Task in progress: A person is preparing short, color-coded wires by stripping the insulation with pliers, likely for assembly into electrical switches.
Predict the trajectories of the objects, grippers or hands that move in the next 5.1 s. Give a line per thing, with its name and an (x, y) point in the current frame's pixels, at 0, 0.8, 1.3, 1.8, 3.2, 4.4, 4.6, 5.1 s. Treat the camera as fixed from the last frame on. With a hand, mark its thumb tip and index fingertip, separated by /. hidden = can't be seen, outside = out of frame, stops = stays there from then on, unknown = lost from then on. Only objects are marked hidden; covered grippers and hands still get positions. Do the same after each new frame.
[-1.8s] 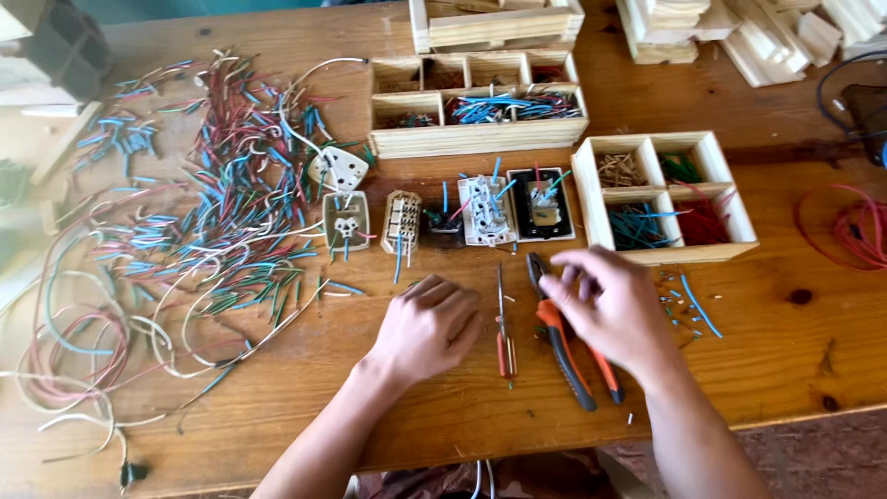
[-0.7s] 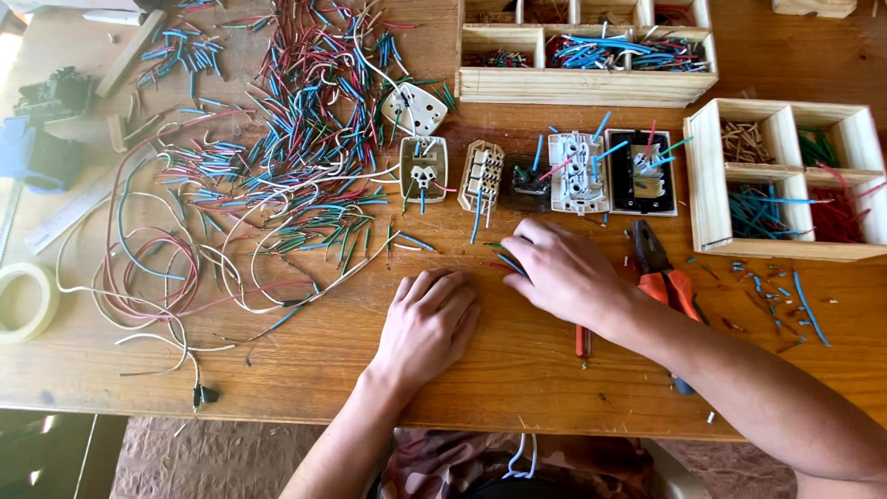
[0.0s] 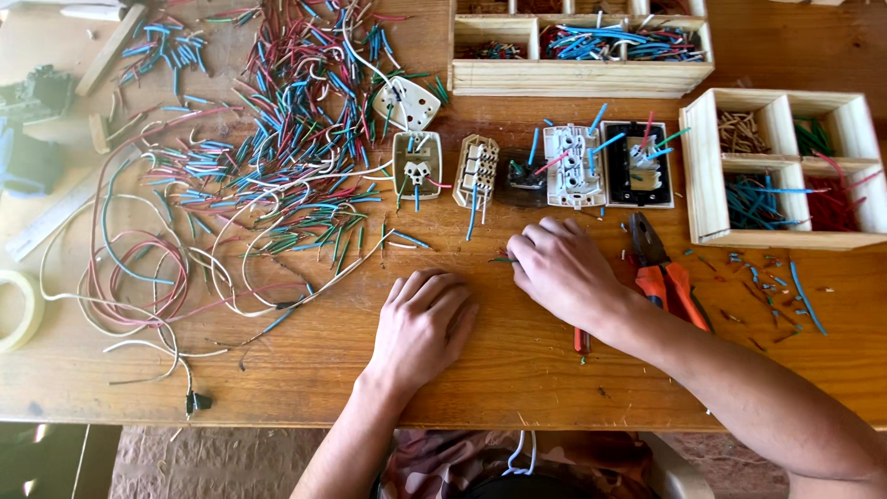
short green wire: (503, 258) (645, 271) (855, 208) (880, 134) hidden hidden hidden hidden
short blue wire: hidden hidden (552, 255) (552, 255) (642, 242) hidden hidden hidden
short red wire: hidden hidden (541, 258) (541, 258) (522, 266) outside (883, 184) hidden
left hand: (470, 306)/(469, 297) (629, 269)/(625, 264) (792, 246)/(786, 221) (784, 271)/(787, 211) (505, 282)/(521, 267) (828, 218)/(832, 195) (798, 224)/(793, 204) (725, 241)/(718, 237)
right hand: (521, 262)/(525, 260) (659, 280)/(651, 277) (879, 225)/(877, 229) (881, 146)/(883, 144) (662, 252)/(675, 256) outside outside outside

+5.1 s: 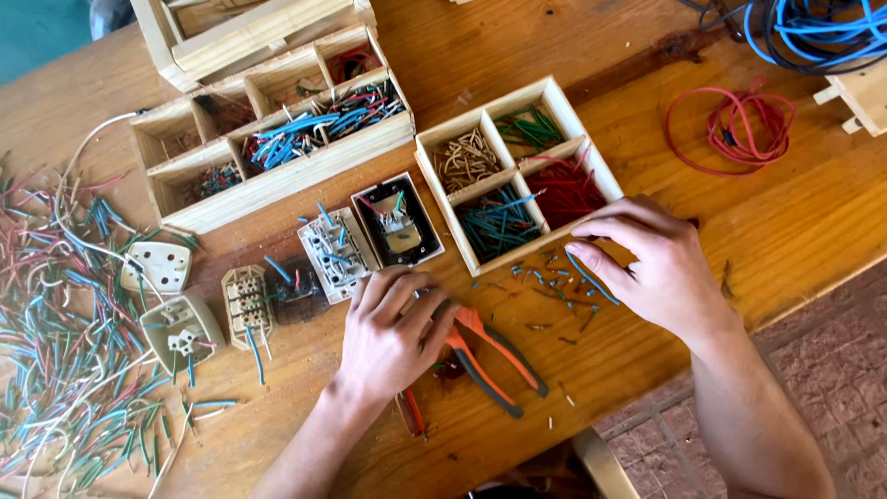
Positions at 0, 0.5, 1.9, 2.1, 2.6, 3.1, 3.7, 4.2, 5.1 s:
orange-handled pliers: (468, 342) (468, 342) (387, 406) (373, 411) stops
red-handled screwdriver: (405, 399) (405, 399) (302, 407) (316, 416) stops
left hand: (452, 300)/(444, 299) (400, 374)/(385, 369) (386, 404)/(363, 430) (461, 387)/(438, 403) (508, 343)/(495, 349) (492, 351)/(476, 348) (506, 361)/(489, 352) (468, 340)/(477, 340) (468, 323)/(459, 317)
right hand: (573, 239)/(572, 235) (467, 375)/(470, 354) (418, 412)/(422, 388) (509, 372)/(506, 365) (554, 331)/(551, 328) (588, 308)/(585, 303) (573, 312)/(571, 313) (508, 355)/(515, 336) (569, 320)/(567, 315)

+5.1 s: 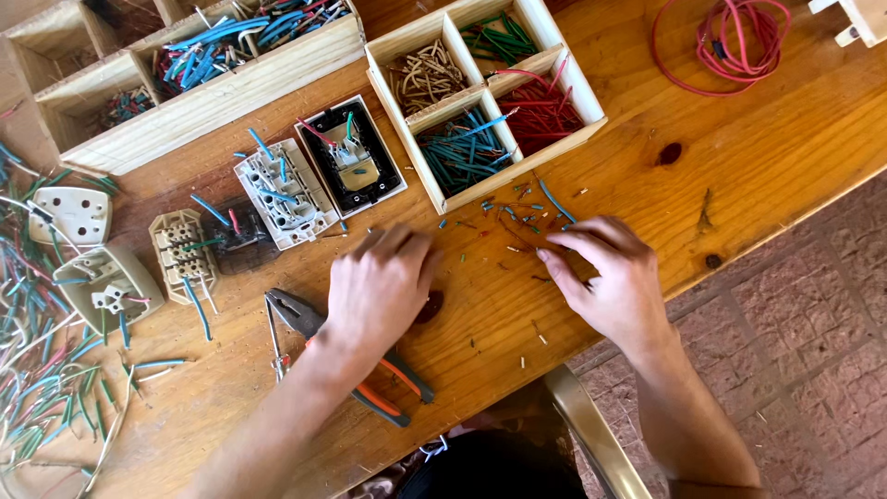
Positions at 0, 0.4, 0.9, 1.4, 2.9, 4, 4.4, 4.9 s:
small copper wire scraps: hidden hidden hidden hidden hidden (293, 329) (252, 327) (271, 329)
left hand: (438, 256)/(428, 251) (432, 240)/(422, 239) (379, 230)/(381, 232) (386, 233)/(385, 233) (241, 258)/(303, 242) (210, 298)/(291, 261) (164, 307)/(243, 260) (197, 298)/(273, 259)
right hand: (544, 247)/(543, 241) (476, 238)/(474, 229) (398, 226)/(391, 229) outside (358, 268)/(346, 264) (293, 294)/(285, 298) (346, 293)/(333, 292) (253, 313)/(236, 317)

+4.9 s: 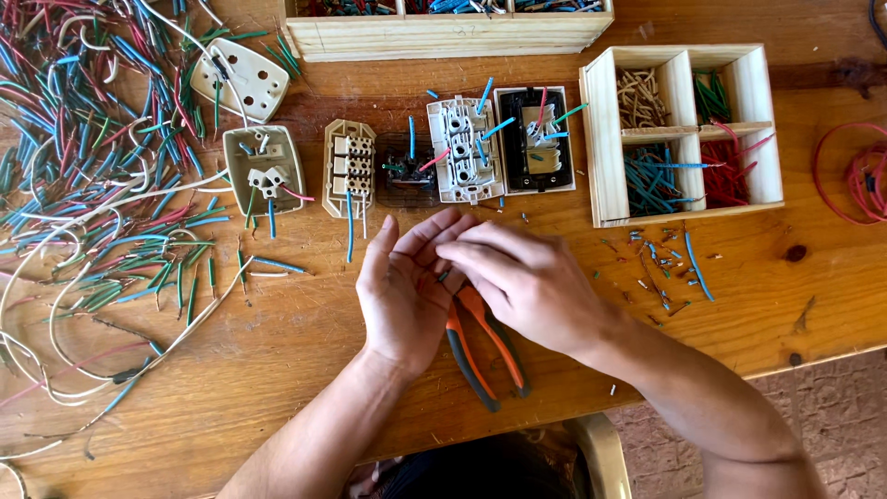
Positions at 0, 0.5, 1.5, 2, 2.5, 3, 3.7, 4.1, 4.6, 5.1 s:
small copper wire scraps: (432, 277) (417, 270) (451, 254) (470, 245) (452, 236) (432, 226) (556, 43) (515, 35) outside outside
left hand: (384, 220)/(450, 211) (370, 220)/(438, 207) (433, 226)/(468, 239) (464, 243)/(471, 249) (424, 225)/(425, 235) (429, 229)/(438, 233) (464, 187)/(485, 224) (475, 227)/(476, 276) (447, 220)/(463, 264) (441, 213)/(461, 252)
right hand: (461, 259)/(447, 257) (512, 265)/(510, 264) (501, 242)/(488, 238) (475, 246)/(466, 241) (437, 289)/(424, 285) (437, 237)/(430, 211) (572, 53)/(567, 48) (524, 44)/(519, 47) outside outside

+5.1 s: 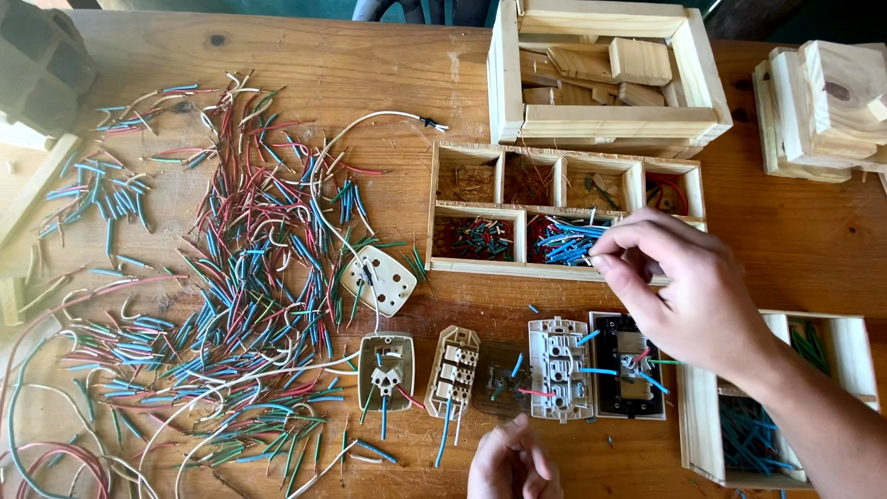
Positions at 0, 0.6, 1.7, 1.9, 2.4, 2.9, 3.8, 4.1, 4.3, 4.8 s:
small copper wire scraps: (588, 258) (489, 173) (480, 164) (479, 166) (472, 180) hidden hidden hidden hidden hidden
left hand: (526, 418)/(543, 469) (519, 415)/(538, 462) (514, 414)/(527, 457) (515, 414)/(522, 454) (524, 427)/(547, 478) (399, 479)/(461, 464) outside/(419, 458) outside/(425, 452) (392, 497)/(448, 451) (440, 459)/(469, 445)
right hand: (603, 255)/(604, 262) (501, 175)/(497, 172) (483, 159)/(486, 163) (484, 159)/(483, 162) (493, 162)/(497, 171) (559, 324)/(563, 303) outside outside outside outside/(651, 498)

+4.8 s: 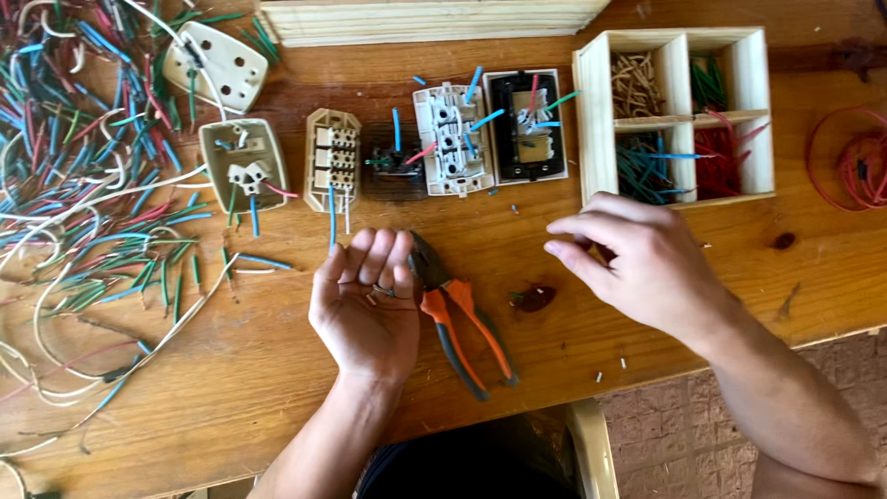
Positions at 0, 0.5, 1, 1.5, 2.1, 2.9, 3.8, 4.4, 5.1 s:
left hand: (341, 252)/(372, 236) (346, 252)/(389, 226) (475, 253)/(479, 243) (376, 227)/(386, 229) (316, 216)/(352, 195) (151, 9)/outside outside (598, 239)/(589, 234) (587, 255)/(588, 248)
right hand: (552, 245)/(551, 231) (522, 219)/(521, 216) (497, 254)/(502, 263) (468, 231)/(470, 242) (442, 212)/(446, 211) outside outside (726, 110)/(749, 106) (606, 260)/(600, 252)

